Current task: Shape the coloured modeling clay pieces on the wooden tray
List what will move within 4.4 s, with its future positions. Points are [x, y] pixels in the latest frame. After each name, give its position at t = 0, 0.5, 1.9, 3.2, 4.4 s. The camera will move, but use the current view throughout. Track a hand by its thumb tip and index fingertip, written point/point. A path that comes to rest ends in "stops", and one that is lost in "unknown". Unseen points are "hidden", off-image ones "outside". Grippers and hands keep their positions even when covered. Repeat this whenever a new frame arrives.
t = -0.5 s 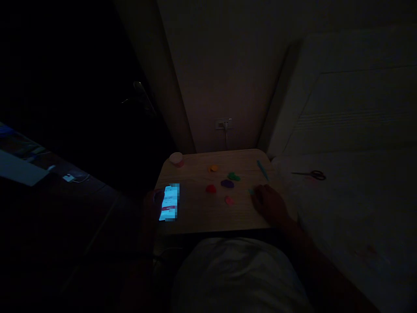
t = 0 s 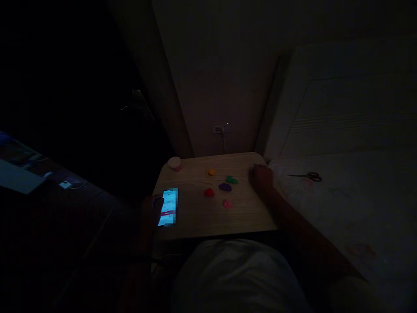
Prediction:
yellow-orange clay piece: [211, 172] [211, 172] [227, 164] [227, 168] [227, 168]
teal plastic sculpting tool: [252, 182] [253, 169] hidden hidden [253, 173]
left hand: [162, 199]/[161, 197] [161, 194]/[161, 193] [176, 179]/[178, 181] [206, 203]/[214, 194] [202, 208]/[212, 196]
right hand: [252, 170]/[254, 172] [256, 167]/[258, 165] [226, 166]/[225, 167] [225, 166]/[222, 169] [187, 179]/[183, 180]

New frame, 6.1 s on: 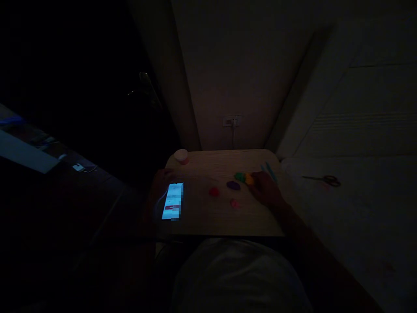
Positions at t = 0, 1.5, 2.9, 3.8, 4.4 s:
left hand: [174, 176]/[173, 172] [172, 178]/[174, 179] [172, 180]/[174, 182] [184, 194]/[172, 182] [190, 161]/[177, 149]

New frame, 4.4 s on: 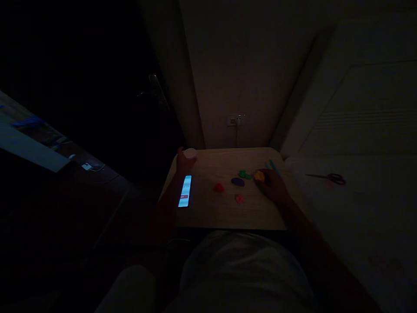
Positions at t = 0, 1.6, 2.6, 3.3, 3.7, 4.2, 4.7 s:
green clay piece: [244, 175] [242, 173] [211, 170] [219, 158] [222, 170] [222, 181] [225, 182]
small pink round container: [190, 155] [209, 172] [209, 173] [208, 167] stops
left hand: [196, 158]/[184, 146] [214, 178]/[205, 166] [216, 179]/[208, 167] [209, 173]/[201, 164] [214, 179]/[212, 176] [223, 187]/[223, 188] [224, 189]/[222, 192]
right hand: [257, 179]/[258, 171] [243, 174]/[243, 171] [213, 168]/[214, 168] [221, 157]/[225, 160] [222, 176]/[223, 176] [224, 187]/[228, 184] [224, 188]/[225, 189]

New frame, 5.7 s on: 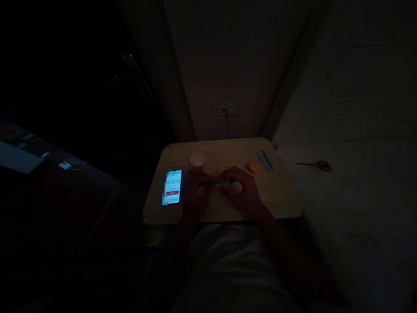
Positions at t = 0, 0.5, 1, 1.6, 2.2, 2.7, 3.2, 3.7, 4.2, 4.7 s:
green clay piece: [217, 181] [216, 182] [220, 181] [221, 181] [221, 184] [221, 184] [225, 185] [222, 186] [226, 186] [226, 185]
left hand: [210, 181]/[212, 181] [211, 182]/[212, 183] [217, 188]/[212, 178] [222, 188]/[217, 185] [219, 185]/[215, 184] [220, 186]/[215, 180] [225, 189]/[221, 183] [224, 188]/[220, 185] [226, 197]/[224, 182] [226, 191]/[223, 180]
right hand: [219, 185]/[219, 182] [216, 187]/[219, 187] [219, 188]/[218, 175] [220, 184]/[221, 183] [220, 183]/[221, 182] [220, 189]/[220, 182] [225, 186]/[224, 179] [220, 190]/[221, 185] [229, 182]/[230, 182] [229, 183]/[225, 181]

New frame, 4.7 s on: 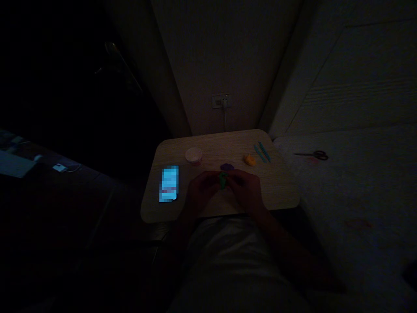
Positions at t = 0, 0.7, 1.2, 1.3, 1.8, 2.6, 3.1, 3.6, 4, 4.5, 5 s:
green clay piece: [222, 179] [215, 179] [223, 177] [226, 176] [241, 167] [239, 167] [235, 164] [222, 158] [224, 160] [223, 157] [222, 155]
small pink round container: [194, 156] [194, 156] [194, 156] [194, 156] [194, 155] [183, 141] stops
left hand: [223, 185]/[219, 175] [218, 181]/[216, 180] [221, 178]/[220, 179] [220, 179]/[221, 176] [200, 159]/[188, 146] [190, 145]/[172, 134] [206, 160]/[206, 160] [212, 155]/[211, 157] [215, 160]/[215, 160] [214, 159]/[212, 157] [218, 158]/[214, 155]
right hand: [225, 177]/[221, 175] [218, 184]/[218, 179] [220, 182]/[222, 175] [225, 179]/[226, 174] [238, 170]/[240, 168] [238, 170]/[238, 168] [236, 166]/[237, 163] [225, 159]/[226, 156] [227, 160]/[228, 158] [224, 158]/[225, 154] [221, 156]/[224, 155]

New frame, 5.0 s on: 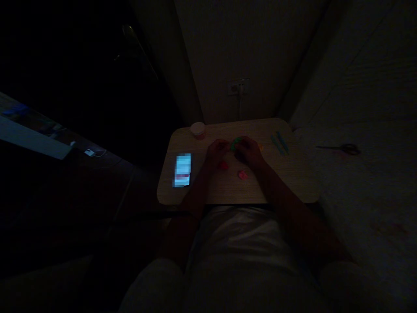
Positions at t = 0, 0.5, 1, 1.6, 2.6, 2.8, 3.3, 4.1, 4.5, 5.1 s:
green clay piece: [235, 143] [234, 144] [233, 146] [234, 147] [229, 147] [231, 147] [232, 147] [228, 150] [232, 147] [228, 146]
left hand: [231, 147]/[227, 144] [233, 149]/[229, 147] [232, 150]/[229, 145] [233, 150]/[229, 145] [231, 149]/[226, 149] [226, 144]/[227, 149] [233, 151]/[230, 144] [232, 150]/[228, 150] [227, 149]/[225, 146] [218, 145]/[217, 136]
right hand: [234, 145]/[237, 144] [232, 147]/[234, 145] [233, 146]/[234, 145] [234, 146]/[234, 145] [232, 150]/[232, 150] [234, 149]/[231, 146] [237, 149]/[231, 144] [232, 148]/[230, 150] [237, 147]/[234, 145] [234, 147]/[231, 144]

